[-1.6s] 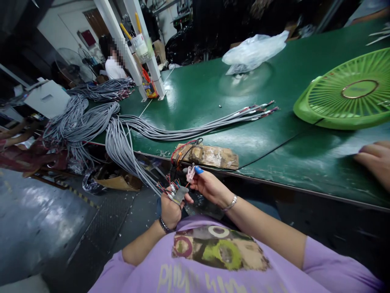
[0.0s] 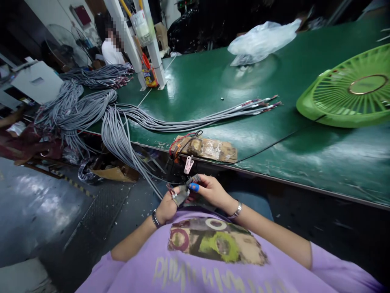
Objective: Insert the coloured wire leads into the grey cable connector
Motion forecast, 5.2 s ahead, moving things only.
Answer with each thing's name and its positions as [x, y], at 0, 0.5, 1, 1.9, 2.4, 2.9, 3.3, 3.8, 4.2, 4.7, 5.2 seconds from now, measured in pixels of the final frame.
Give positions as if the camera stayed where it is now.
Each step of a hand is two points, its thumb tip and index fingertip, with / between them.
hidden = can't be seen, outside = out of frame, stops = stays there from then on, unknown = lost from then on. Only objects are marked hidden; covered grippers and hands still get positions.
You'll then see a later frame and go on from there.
left hand: [189, 192]/[194, 193] [194, 194]/[191, 196] [184, 185]/[186, 195] [186, 187]/[188, 197] [190, 191]/[192, 205] [188, 188]/[191, 201] [185, 187]/[187, 199] [184, 187]/[187, 197] [184, 187]/[187, 198] [183, 186]/[184, 198] [187, 190]/[186, 205]
right hand: [190, 186]/[190, 187] [190, 184]/[192, 186] [189, 183]/[192, 187] [188, 180]/[190, 184] [184, 188]/[184, 188] [185, 184]/[189, 187] [192, 174]/[193, 182] [187, 187]/[186, 185] [185, 185]/[187, 188] [187, 185]/[188, 187] [182, 185]/[186, 181]

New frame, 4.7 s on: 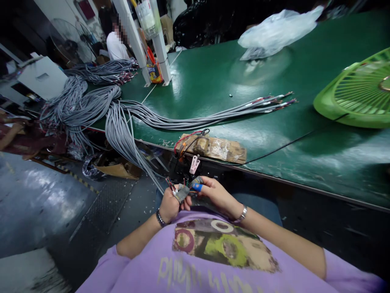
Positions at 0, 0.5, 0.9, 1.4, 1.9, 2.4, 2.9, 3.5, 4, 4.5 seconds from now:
grey cable connector with coloured wire leads: [182, 194] [185, 196] [185, 197] [183, 196] [184, 186] [188, 183] [186, 190] [185, 183] [186, 190] [185, 183]
left hand: [188, 187]/[189, 199] [192, 191]/[191, 206] [192, 192]/[191, 206] [189, 190]/[189, 202] [191, 181]/[190, 190] [194, 178]/[193, 186] [193, 185]/[193, 194] [192, 177]/[192, 184] [192, 183]/[193, 192] [190, 177]/[192, 184]
right hand: [193, 185]/[193, 187] [188, 186]/[191, 181] [189, 185]/[190, 179] [195, 180]/[196, 179] [197, 162]/[196, 170] [200, 157]/[191, 161] [199, 162]/[193, 166] [199, 159]/[193, 162] [200, 158]/[194, 166] [196, 159]/[195, 168]

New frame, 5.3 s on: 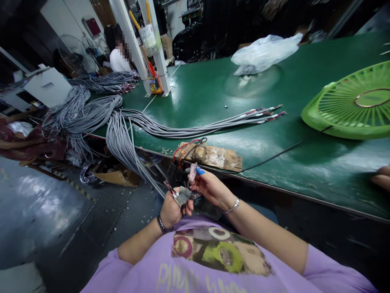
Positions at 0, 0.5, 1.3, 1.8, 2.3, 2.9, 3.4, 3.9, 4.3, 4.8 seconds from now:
grey cable connector with coloured wire leads: [182, 196] [184, 192] [183, 198] [191, 205] [188, 203] [183, 195] [186, 191] [182, 198] [182, 194] [185, 196]
left hand: [188, 189]/[190, 199] [189, 186]/[193, 194] [189, 191]/[190, 199] [199, 201]/[197, 213] [196, 197]/[198, 212] [189, 190]/[190, 200] [192, 185]/[192, 194] [187, 191]/[189, 200] [188, 187]/[190, 194] [190, 189]/[193, 200]
right hand: [196, 168]/[192, 174] [199, 167]/[191, 173] [205, 176]/[193, 182] [191, 193]/[192, 196] [192, 194]/[193, 196] [200, 169]/[192, 179] [197, 166]/[191, 173] [201, 177]/[195, 186] [198, 166]/[192, 175] [192, 185]/[192, 187]

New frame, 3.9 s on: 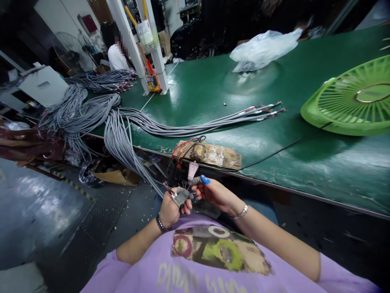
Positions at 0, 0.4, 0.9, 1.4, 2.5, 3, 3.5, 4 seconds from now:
left hand: [186, 190]/[188, 198] [186, 186]/[189, 193] [189, 188]/[192, 199] [192, 192]/[195, 205] [190, 185]/[191, 194] [187, 186]/[188, 194] [189, 183]/[191, 191] [191, 193]/[191, 205]
right hand: [200, 176]/[194, 185] [196, 164]/[191, 174] [190, 184]/[191, 186] [189, 186]/[193, 189] [197, 161]/[192, 171] [194, 166]/[191, 173] [194, 165]/[190, 171] [190, 186]/[194, 190]

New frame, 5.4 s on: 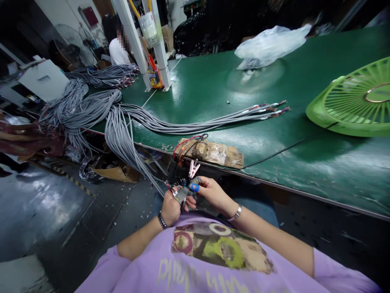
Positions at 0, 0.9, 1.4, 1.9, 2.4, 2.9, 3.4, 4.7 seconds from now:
grey cable connector with coloured wire leads: [181, 195] [186, 199] [182, 196] [182, 195] [179, 193] [182, 185] [185, 187] [183, 194]
left hand: [186, 187]/[191, 196] [193, 192]/[195, 204] [186, 189]/[191, 198] [186, 188]/[191, 201] [183, 186]/[187, 196] [188, 182]/[190, 189] [189, 180]/[192, 190] [188, 186]/[190, 193]
right hand: [191, 186]/[194, 189] [188, 184]/[192, 190] [189, 183]/[192, 190] [188, 186]/[191, 189] [192, 183]/[194, 188] [198, 164]/[194, 173] [198, 161]/[191, 167] [204, 168]/[193, 178]

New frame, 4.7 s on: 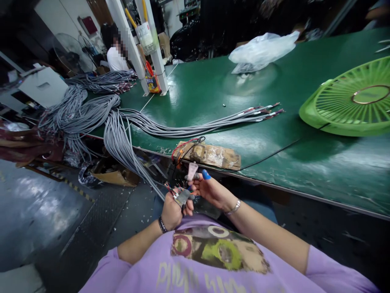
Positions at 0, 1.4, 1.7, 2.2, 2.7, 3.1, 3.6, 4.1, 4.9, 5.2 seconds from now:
left hand: [187, 189]/[189, 197] [190, 185]/[192, 191] [191, 185]/[192, 192] [189, 189]/[190, 199] [187, 184]/[192, 191] [187, 186]/[191, 194] [193, 196]/[194, 209] [189, 186]/[191, 194] stops
right hand: [202, 171]/[192, 181] [197, 166]/[191, 174] [197, 166]/[190, 170] [197, 168]/[191, 173] [196, 166]/[190, 170] [198, 165]/[191, 171] [188, 191]/[191, 193] [196, 166]/[191, 175] stops

